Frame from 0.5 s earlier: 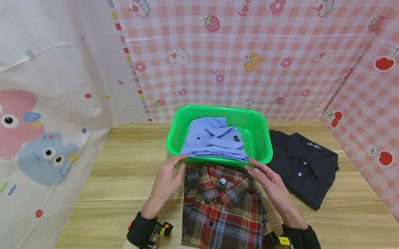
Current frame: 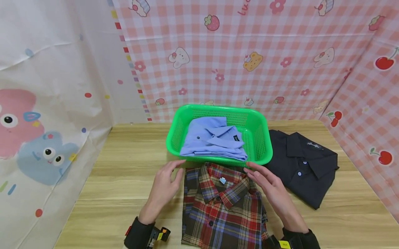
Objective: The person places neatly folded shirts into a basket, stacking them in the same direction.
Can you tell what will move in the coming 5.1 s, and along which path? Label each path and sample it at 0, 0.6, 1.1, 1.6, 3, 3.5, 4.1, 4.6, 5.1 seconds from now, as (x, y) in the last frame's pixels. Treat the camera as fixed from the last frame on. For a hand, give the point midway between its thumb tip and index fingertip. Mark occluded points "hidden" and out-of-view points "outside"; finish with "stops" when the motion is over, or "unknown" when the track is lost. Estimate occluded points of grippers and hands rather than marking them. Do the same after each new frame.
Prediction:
left hand: (184, 164) (184, 170) (185, 173) (184, 175) (186, 182) (186, 184) (185, 184) (187, 185) (192, 187)
right hand: (248, 165) (248, 169) (248, 171) (250, 172) (253, 176) (253, 177) (256, 177) (250, 178) (248, 178)

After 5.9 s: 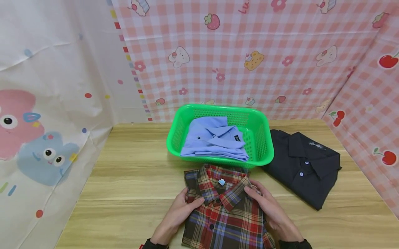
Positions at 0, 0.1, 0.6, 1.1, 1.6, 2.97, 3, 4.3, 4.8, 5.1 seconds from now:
folded red and brown plaid shirt: (224, 210) (224, 210) (223, 211) (220, 210) (219, 209) (219, 208) (219, 208) (219, 206) (219, 204) (219, 201)
left hand: (199, 188) (199, 188) (197, 189) (194, 187) (192, 186) (191, 183) (191, 183) (190, 180) (189, 177) (190, 175)
right hand: (243, 179) (243, 179) (243, 181) (241, 178) (240, 178) (242, 175) (242, 175) (244, 174) (245, 171) (246, 169)

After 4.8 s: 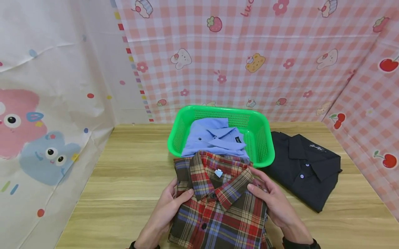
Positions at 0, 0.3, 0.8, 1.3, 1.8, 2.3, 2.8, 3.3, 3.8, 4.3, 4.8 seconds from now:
folded red and brown plaid shirt: (219, 205) (220, 202) (220, 199) (220, 196) (219, 192) (219, 189) (219, 185) (219, 179) (220, 175) (219, 171) (218, 168)
left hand: (190, 178) (191, 176) (192, 172) (192, 169) (191, 167) (191, 163) (191, 159) (191, 155) (191, 152) (190, 148) (190, 145)
right hand: (246, 173) (247, 171) (248, 168) (247, 166) (247, 163) (247, 160) (248, 155) (248, 151) (247, 147) (246, 142) (246, 139)

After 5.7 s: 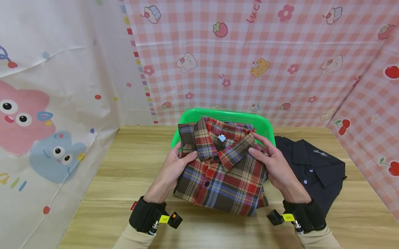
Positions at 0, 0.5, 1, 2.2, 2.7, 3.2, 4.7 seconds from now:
folded red and brown plaid shirt: (222, 166) (222, 162) (222, 159) (220, 153) (219, 152) (220, 149) (221, 140)
left hand: (195, 144) (195, 141) (196, 139) (195, 132) (193, 131) (193, 129) (195, 122)
right hand: (248, 139) (249, 136) (249, 134) (247, 129) (245, 128) (245, 125) (244, 118)

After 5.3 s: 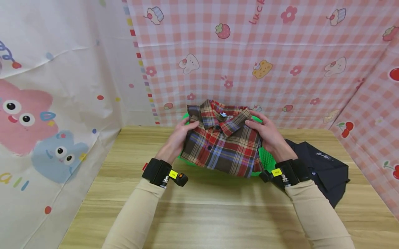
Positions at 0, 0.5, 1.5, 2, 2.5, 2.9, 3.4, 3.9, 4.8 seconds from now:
left hand: (197, 119) (200, 114) (201, 111) (201, 109) (197, 114) (195, 122) (196, 127) (196, 132) (198, 135)
right hand: (245, 116) (247, 113) (247, 111) (246, 109) (243, 111) (242, 121) (244, 130) (245, 135) (245, 139)

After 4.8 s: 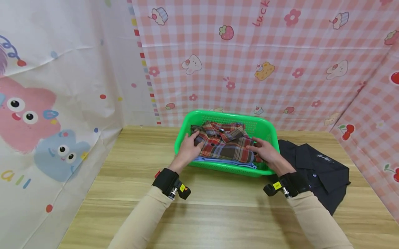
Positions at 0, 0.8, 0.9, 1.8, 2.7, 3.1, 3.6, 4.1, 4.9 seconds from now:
left hand: (200, 136) (199, 142) (199, 144) (194, 153) (193, 159) (193, 163) (195, 166) (199, 168) (209, 171)
right hand: (246, 140) (250, 143) (251, 144) (258, 155) (260, 163) (262, 167) (263, 168) (267, 170) (273, 171)

